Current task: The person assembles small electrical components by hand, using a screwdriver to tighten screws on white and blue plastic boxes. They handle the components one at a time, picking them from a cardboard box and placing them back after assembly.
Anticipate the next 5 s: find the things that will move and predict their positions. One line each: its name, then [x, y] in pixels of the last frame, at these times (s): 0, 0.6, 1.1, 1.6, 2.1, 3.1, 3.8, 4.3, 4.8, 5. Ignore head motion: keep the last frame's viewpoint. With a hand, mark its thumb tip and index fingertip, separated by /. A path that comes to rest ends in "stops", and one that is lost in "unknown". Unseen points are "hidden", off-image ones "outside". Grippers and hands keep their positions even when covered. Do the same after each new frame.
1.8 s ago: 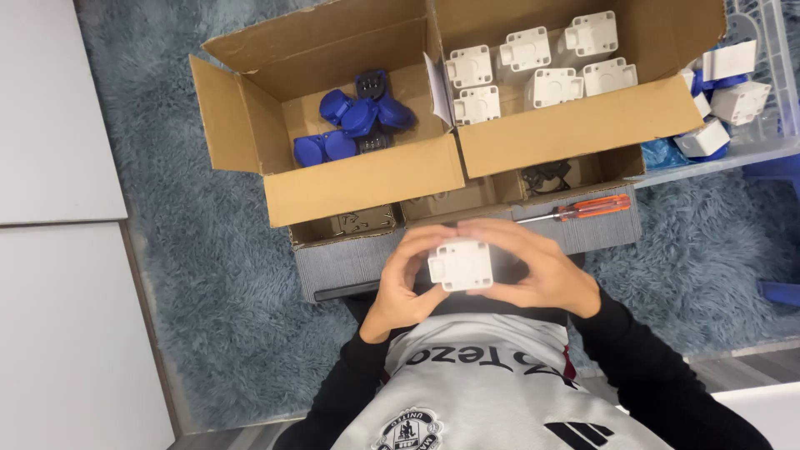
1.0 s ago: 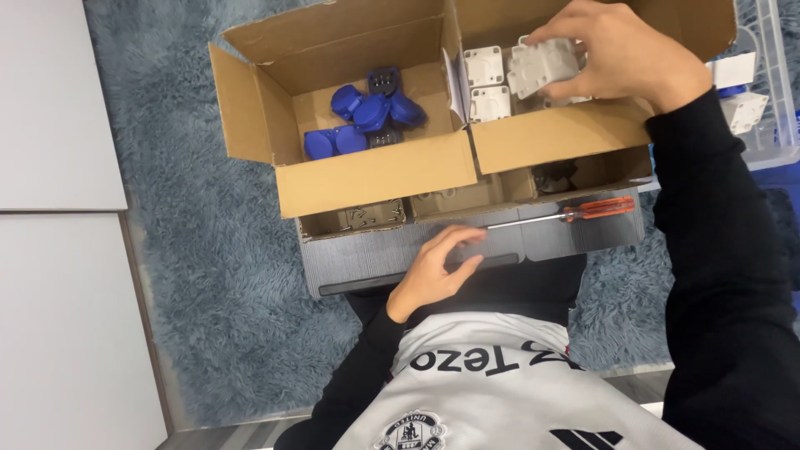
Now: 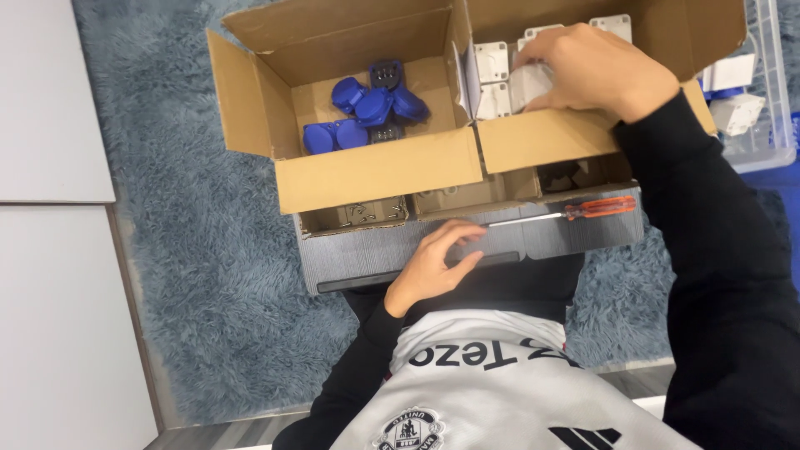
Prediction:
white and blue socket box: hidden hidden hidden hidden [672, 155] [463, 260] [450, 250] stops
left hand: [479, 256]/[485, 234] [478, 254]/[483, 234] [476, 249]/[481, 231] [478, 249]/[482, 232] [481, 252]/[486, 238] [470, 270]/[474, 247] [446, 256]/[447, 241] [450, 256]/[446, 251] [454, 259]/[450, 250] [435, 255]/[453, 252]
right hand: [531, 112]/[519, 70] [660, 94]/[667, 38] [751, 86]/[763, 70] [608, 168]/[618, 163] [682, 152]/[679, 135] [458, 277]/[448, 237] [446, 267]/[440, 229] stops

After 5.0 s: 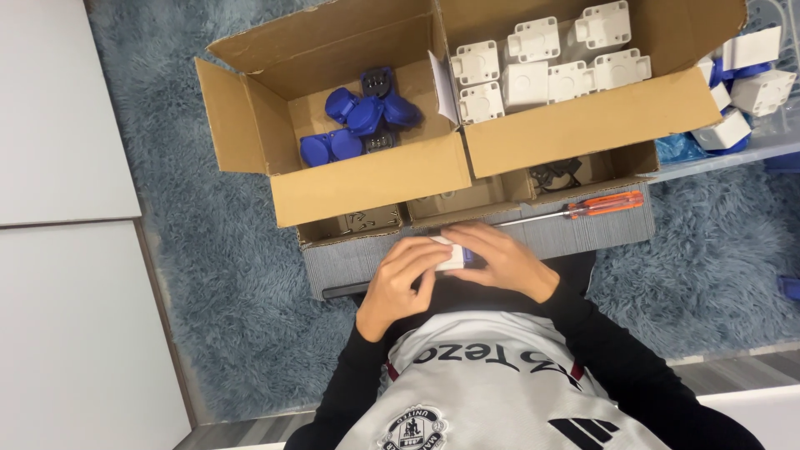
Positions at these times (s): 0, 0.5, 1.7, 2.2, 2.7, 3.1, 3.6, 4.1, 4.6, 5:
small white round cap: hidden hidden hidden [429, 254] [396, 246] [377, 257] [376, 245] [390, 237] [394, 236] [393, 251]
left hand: [435, 262]/[452, 258] [437, 258]/[450, 257] [442, 262]/[455, 257] [437, 261]/[428, 261] [389, 251]/[395, 249] [352, 237]/[393, 253] [357, 239]/[383, 242] [401, 247]/[385, 245] [395, 243]/[395, 243] [369, 243]/[411, 242]

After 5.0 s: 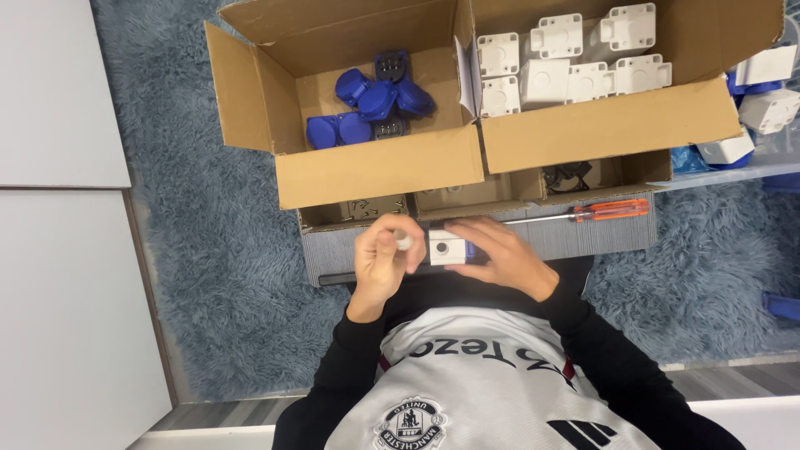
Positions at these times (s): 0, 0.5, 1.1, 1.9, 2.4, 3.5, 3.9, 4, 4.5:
small white round cap: [402, 241] [415, 228] [419, 222] hidden hidden hidden hidden hidden hidden
orange-handled screwdriver: [571, 215] [571, 215] [571, 215] [571, 215] [571, 216] [573, 253] [568, 255] stops
left hand: [378, 232]/[421, 234] [420, 240]/[425, 212] [432, 231]/[423, 225] [448, 250]/[455, 248] [471, 264]/[461, 230] [465, 267]/[448, 232] stops
right hand: [448, 267]/[445, 229] [450, 268]/[446, 230] [450, 268]/[445, 229] [459, 268]/[461, 229] [601, 228]/[612, 209] [623, 260]/[622, 246] [614, 261]/[617, 247] [613, 261]/[614, 245] [598, 265]/[600, 250]

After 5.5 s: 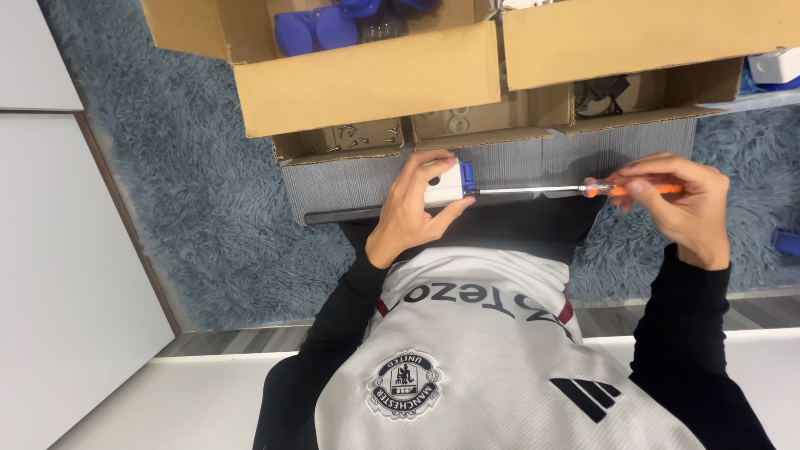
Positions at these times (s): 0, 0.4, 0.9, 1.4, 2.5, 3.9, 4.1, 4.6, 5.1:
left hand: [471, 200]/[450, 163] [472, 201]/[451, 164] [474, 199]/[453, 162] [473, 197]/[452, 162] [469, 193]/[452, 171] [460, 192]/[445, 168] [460, 192]/[445, 169] [462, 189]/[446, 169] [468, 190]/[465, 181]
right hand: [627, 182]/[625, 175] [642, 184]/[624, 166] [625, 200]/[636, 177] [625, 193]/[633, 181] [617, 189]/[620, 177] [608, 204]/[620, 176] [621, 178]/[614, 176] [617, 185]/[614, 174] [628, 200]/[633, 186]

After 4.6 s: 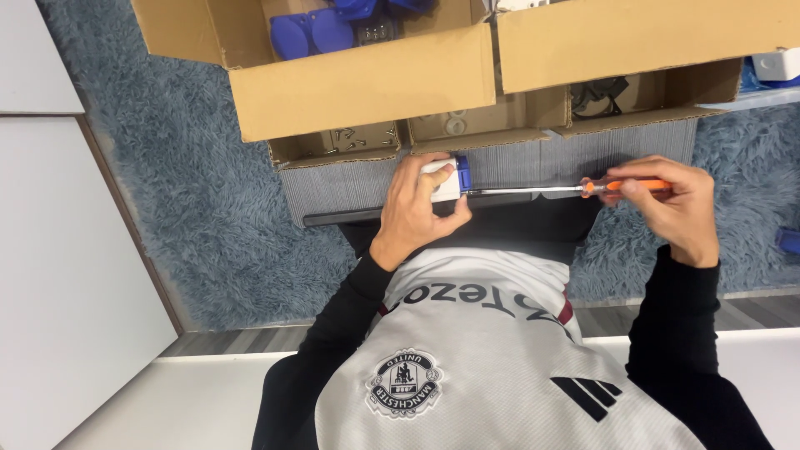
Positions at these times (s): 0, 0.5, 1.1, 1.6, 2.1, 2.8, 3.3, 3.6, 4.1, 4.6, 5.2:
orange-handled screwdriver: [576, 189] [589, 195] [618, 189] [607, 186] [598, 189] [591, 189] [586, 188] [584, 187] [580, 189] stops
small metal screw: hidden [468, 196] [364, 147] hidden hidden hidden hidden hidden hidden hidden hidden
left hand: [462, 192]/[446, 172] [467, 193]/[464, 184] [369, 147]/[360, 161] [472, 214]/[448, 164] [470, 203]/[464, 182] [478, 200]/[471, 177] [477, 200]/[475, 176] [478, 200]/[474, 175] [477, 200]/[474, 176] [477, 202]/[474, 175] [478, 203]/[479, 170]
right hand: [618, 187]/[615, 176] [629, 202]/[634, 188] [670, 200]/[670, 178] [677, 202]/[673, 182] [669, 190]/[664, 178] [655, 190]/[652, 182] [650, 186]/[642, 176] [646, 181]/[632, 176] [628, 199]/[629, 184] [630, 173]/[621, 178] [629, 172]/[609, 176]

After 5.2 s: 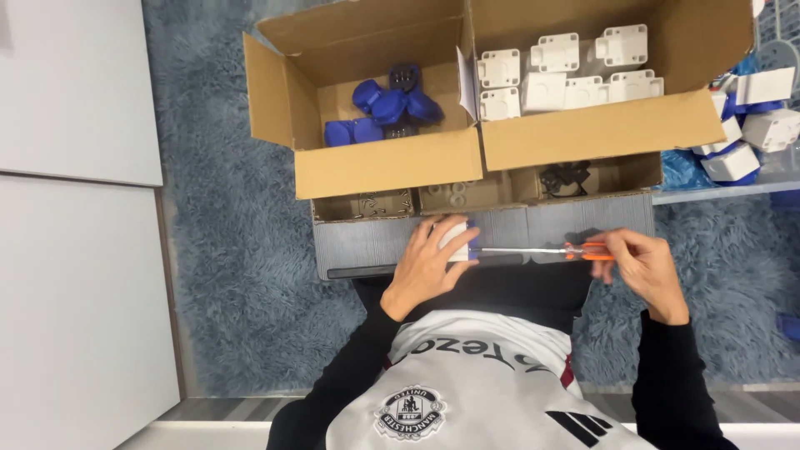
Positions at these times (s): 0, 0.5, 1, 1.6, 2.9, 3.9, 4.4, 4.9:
right hand: [602, 240]/[587, 244] [598, 260]/[599, 238] [596, 248]/[589, 238] [602, 237]/[590, 234] [600, 251]/[590, 244] [602, 257]/[602, 242] [601, 257]/[598, 247] [606, 265]/[613, 257]

